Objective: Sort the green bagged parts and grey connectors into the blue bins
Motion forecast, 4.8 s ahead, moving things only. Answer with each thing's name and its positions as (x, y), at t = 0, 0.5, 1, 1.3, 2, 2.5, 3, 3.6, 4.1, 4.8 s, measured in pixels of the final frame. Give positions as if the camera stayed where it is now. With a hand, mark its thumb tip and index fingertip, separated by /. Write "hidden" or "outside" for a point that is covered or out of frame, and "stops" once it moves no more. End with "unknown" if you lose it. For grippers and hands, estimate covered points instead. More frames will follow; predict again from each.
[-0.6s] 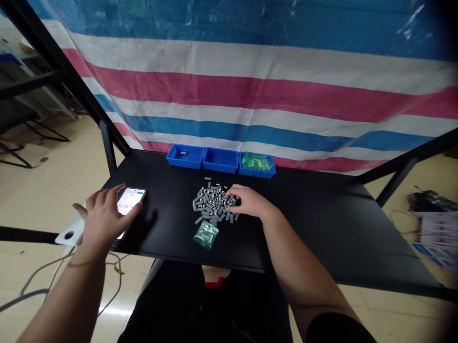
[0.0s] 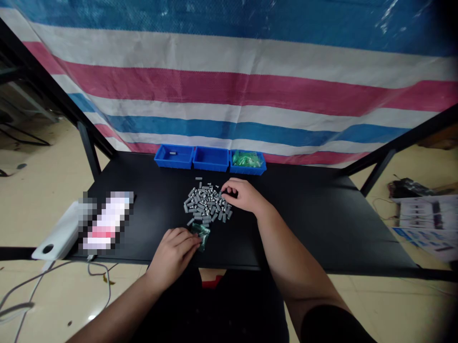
green bag of parts: (200, 235) (194, 222) hidden hidden hidden hidden hidden hidden hidden hidden
left hand: (197, 244)/(202, 241) (191, 235)/(197, 234) (194, 174)/(197, 173) (196, 179)/(199, 175) (198, 181)/(200, 179) (197, 180)/(200, 177) (174, 158)/(178, 156) (178, 164)/(182, 162) stops
right hand: (224, 195)/(223, 193) (199, 229)/(192, 216) (260, 163)/(259, 160) (259, 165)/(253, 162) (254, 165)/(251, 163) (235, 172)/(232, 167) (218, 183)/(212, 183) (212, 185)/(205, 185) (214, 186)/(209, 185) (215, 164)/(213, 161)

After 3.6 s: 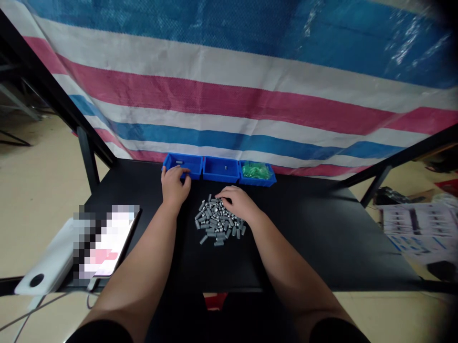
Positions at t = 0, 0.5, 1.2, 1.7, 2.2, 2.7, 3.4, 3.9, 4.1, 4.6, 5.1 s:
grey connector: hidden hidden hidden (208, 189) (189, 167) hidden hidden hidden hidden hidden hidden
left hand: (187, 175)/(191, 173) (187, 177)/(190, 173) (187, 178)/(190, 173) (194, 181)/(197, 176) (191, 172)/(193, 169) (211, 185)/(211, 185) (178, 182)/(175, 178) (179, 194)/(179, 186) (181, 194)/(184, 188) (192, 179)/(195, 171) (198, 189)/(203, 183)
right hand: (223, 198)/(215, 197) (224, 199)/(218, 197) (226, 176)/(224, 173) (213, 191)/(207, 190) (221, 177)/(215, 171) (212, 176)/(212, 176) (223, 203)/(221, 204) (224, 170)/(222, 170) (224, 178)/(223, 180) (221, 198)/(220, 197) (220, 195)/(220, 194)

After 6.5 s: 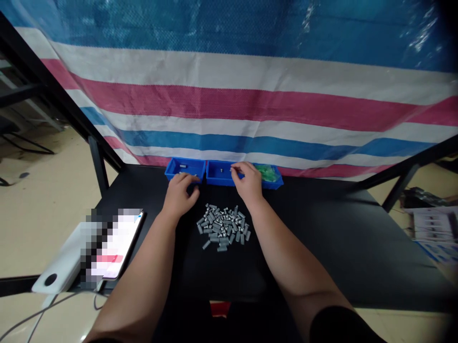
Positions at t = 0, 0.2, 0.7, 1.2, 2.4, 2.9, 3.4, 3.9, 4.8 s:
left hand: (196, 188)/(201, 183) (199, 203)/(207, 200) (206, 193)/(209, 192) (214, 204)/(218, 199) (206, 185)/(209, 184) (190, 174)/(193, 172) (188, 174)/(194, 171) (193, 180)/(198, 178) (194, 181)/(199, 179)
right hand: (233, 169)/(228, 168) (234, 169)/(231, 168) (215, 182)/(212, 181) (225, 171)/(225, 169) (230, 207)/(228, 208) (232, 203)/(230, 206) (230, 199)/(228, 200) (232, 184)/(231, 172) (232, 179)/(235, 178)

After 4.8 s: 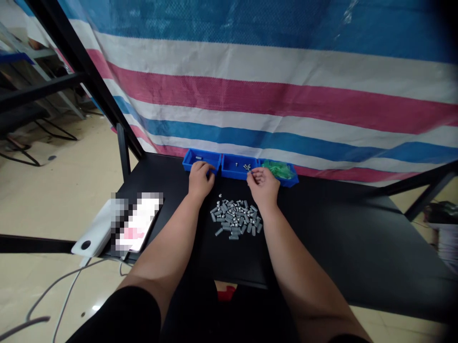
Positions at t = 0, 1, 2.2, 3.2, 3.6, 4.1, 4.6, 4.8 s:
left hand: (210, 172)/(215, 170) (219, 196)/(224, 196) (230, 193)/(233, 191) (226, 201)/(232, 199) (235, 204)/(238, 198) (232, 200)/(237, 196) (229, 185)/(232, 185) (211, 166)/(211, 165)
right hand: (248, 173)/(251, 172) (240, 201)/(236, 199) (237, 190)/(235, 187) (237, 197)/(234, 197) (246, 173)/(245, 167) (247, 201)/(243, 195) (248, 196)/(243, 193) (248, 194)/(244, 190)

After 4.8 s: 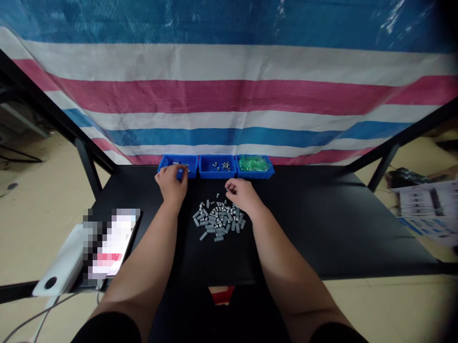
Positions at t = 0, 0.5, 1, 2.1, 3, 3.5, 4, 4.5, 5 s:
grey connector: hidden (219, 186) (185, 168) hidden hidden hidden hidden hidden hidden
left hand: (187, 171)/(188, 170) (211, 186)/(214, 177) (186, 170)/(186, 169) (198, 178)/(201, 171) (200, 182)/(205, 177) (201, 183)/(206, 176) (199, 188)/(205, 185) (211, 195)/(215, 189) (188, 175)/(189, 175)
right hand: (230, 193)/(225, 189) (221, 187)/(220, 185) (215, 196)/(210, 194) (224, 200)/(220, 198) (228, 175)/(224, 170) (224, 194)/(219, 194) (228, 183)/(225, 182) (230, 195)/(224, 193) (233, 200)/(229, 196)

